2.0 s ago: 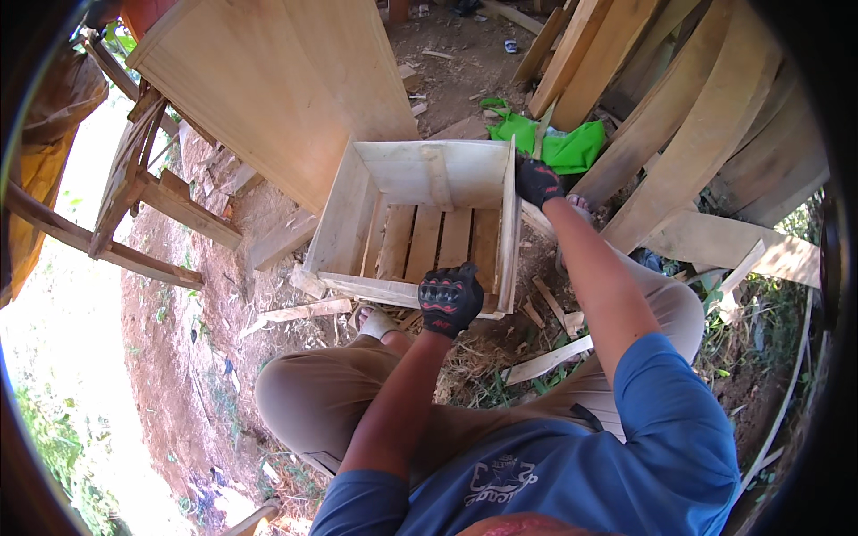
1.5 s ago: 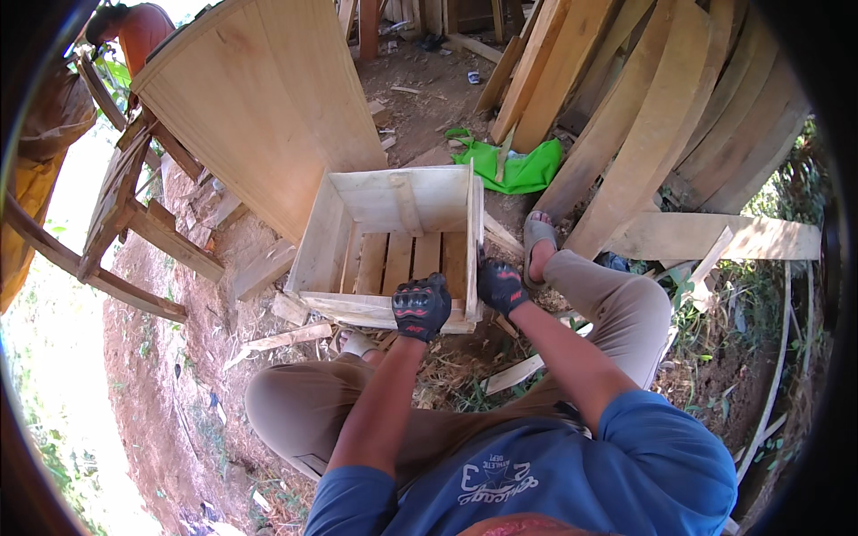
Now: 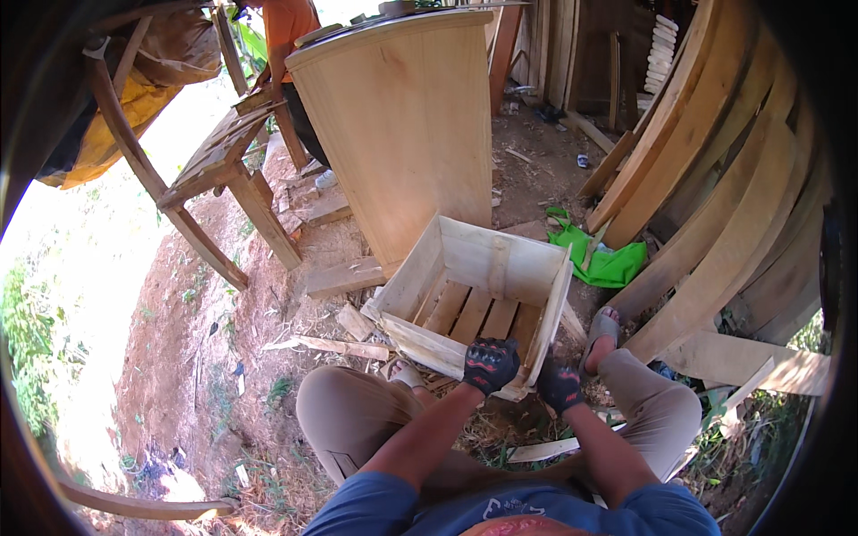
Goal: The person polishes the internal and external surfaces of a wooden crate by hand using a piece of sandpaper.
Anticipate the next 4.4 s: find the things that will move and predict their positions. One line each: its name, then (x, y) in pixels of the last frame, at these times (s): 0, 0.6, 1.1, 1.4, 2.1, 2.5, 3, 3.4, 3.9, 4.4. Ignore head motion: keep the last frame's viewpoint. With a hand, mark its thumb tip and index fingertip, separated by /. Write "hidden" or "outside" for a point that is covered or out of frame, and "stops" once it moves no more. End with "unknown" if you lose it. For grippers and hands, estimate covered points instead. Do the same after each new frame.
small piece of sandpaper: hidden hidden (567, 315) (562, 325) (551, 348) (544, 361) (556, 329) (560, 349) (564, 376) (562, 258)
left hand: (513, 352)/(512, 349) (517, 357)/(514, 355) (511, 357)/(514, 349) (514, 356)/(519, 348) (515, 359)/(515, 353) (513, 352)/(514, 348) (510, 355)/(511, 349) (518, 357)/(516, 352) (520, 356)/(516, 353) (445, 308)/(440, 306)
right hand: (541, 372)/(551, 340) (554, 345)/(561, 321) (554, 332)/(563, 302) (573, 262)/(575, 253) (563, 298)/(568, 276) (536, 384)/(547, 353) (547, 341)/(552, 322) (572, 271)/(572, 260) (575, 386)/(563, 372) (586, 268)/(563, 259)

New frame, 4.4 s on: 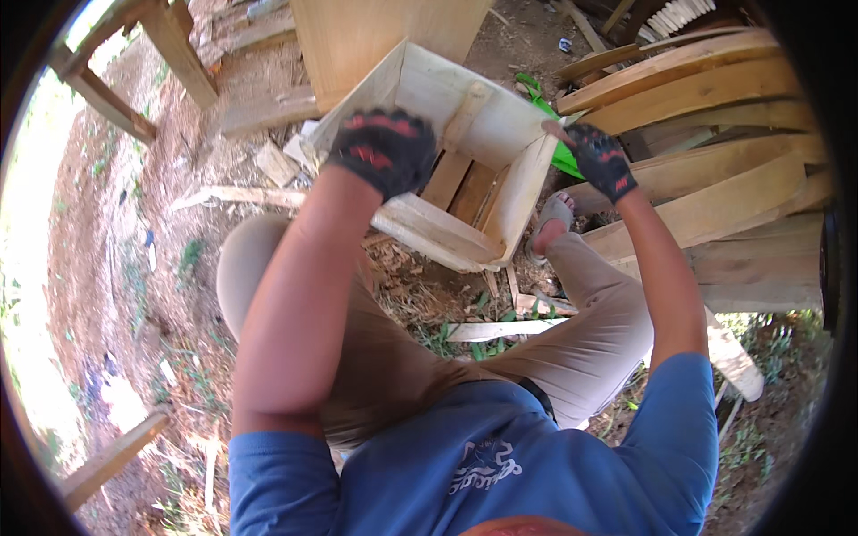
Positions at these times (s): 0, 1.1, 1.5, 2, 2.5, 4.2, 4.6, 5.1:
slatted wooden crate: (437, 158) (437, 158) (437, 158) (437, 158) (437, 158) (437, 158) (458, 158) (463, 168)
small piece of sandpaper: (554, 130) (519, 218) (538, 104) (506, 238) (542, 157) hidden hidden hidden
left hand: (417, 152)/(407, 147) (428, 134)/(424, 125) (431, 139)/(431, 129) (433, 136)/(427, 131) (439, 137)/(430, 135) (499, 218)/(482, 199) (510, 205)/(503, 199) (549, 182)/(532, 180)
right hand: (578, 150)/(555, 132) (539, 209)/(528, 205) (544, 109)/(542, 101) (513, 243)/(509, 237) (548, 164)/(544, 161) (600, 155)/(594, 150) (618, 163)/(615, 161) (601, 180)/(601, 179)

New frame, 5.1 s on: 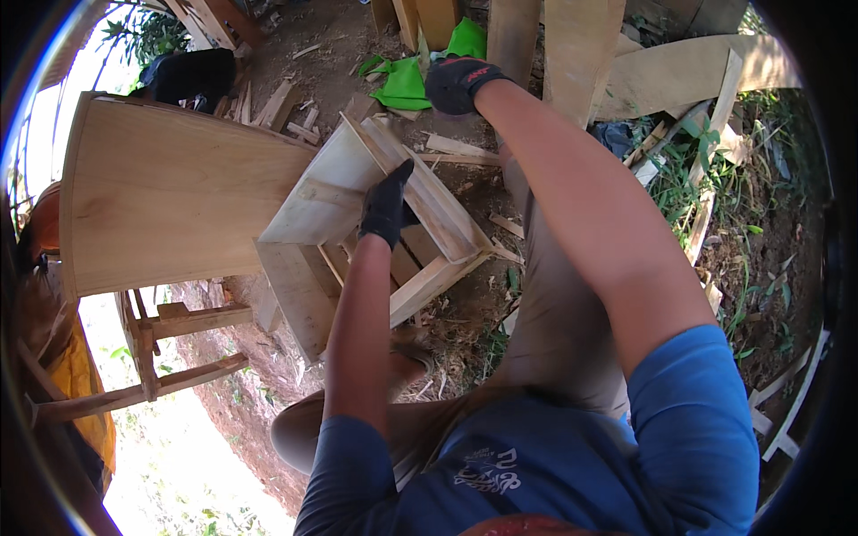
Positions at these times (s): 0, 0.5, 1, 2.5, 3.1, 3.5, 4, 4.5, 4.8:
slatted wooden crate: (367, 234) (360, 246) (332, 268) (302, 284) (297, 291) (299, 298) (304, 294) (299, 284) (302, 294)
small piece of sandpaper: hidden hidden hidden (280, 279) (306, 306) (276, 261) (292, 273) (309, 285) (305, 286)
left hand: (406, 175)/(406, 181) (362, 199)/(367, 199) (263, 287)/(267, 261) (224, 309)/(233, 318) (220, 309)/(229, 313) (223, 309)/(231, 314) (221, 288)/(227, 295) (220, 291)/(223, 296) (222, 286)/(227, 290)
right hand: (433, 109)/(439, 101) (463, 109)/(460, 104) (443, 118)/(439, 113) (292, 292)/(287, 281) (310, 322)/(321, 313) (274, 269)/(288, 265) (267, 228)/(285, 218) (309, 295)/(318, 287) (252, 200)/(271, 193)

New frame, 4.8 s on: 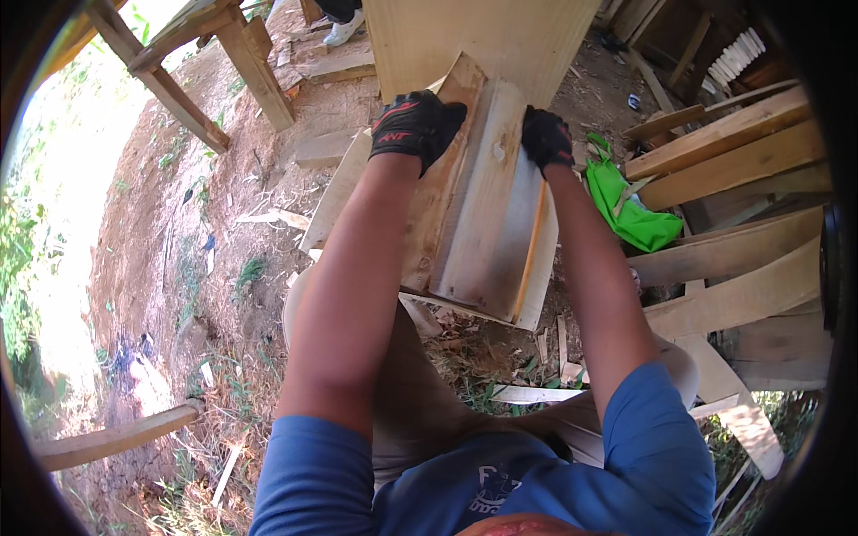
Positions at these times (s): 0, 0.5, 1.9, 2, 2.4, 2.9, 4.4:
slatted wooden crate: (449, 201) (456, 194) (452, 190) (452, 194) (454, 205) (468, 193) (446, 207)
small piece of sandpaper: (504, 218) (501, 213) (488, 245) (497, 215) (517, 129) (491, 281) (526, 128)
left hand: (461, 110)/(432, 110) (441, 104)/(401, 106) (435, 136)/(391, 139) (434, 138)/(396, 139) (445, 140)/(407, 139) (449, 140)/(412, 137) (453, 128)/(419, 95)
right hand: (526, 109)/(528, 122) (491, 221)/(494, 227) (477, 265)/(486, 254) (481, 227)/(489, 234) (511, 132)/(513, 139) (484, 301)/(486, 281) (522, 134)/(525, 140)

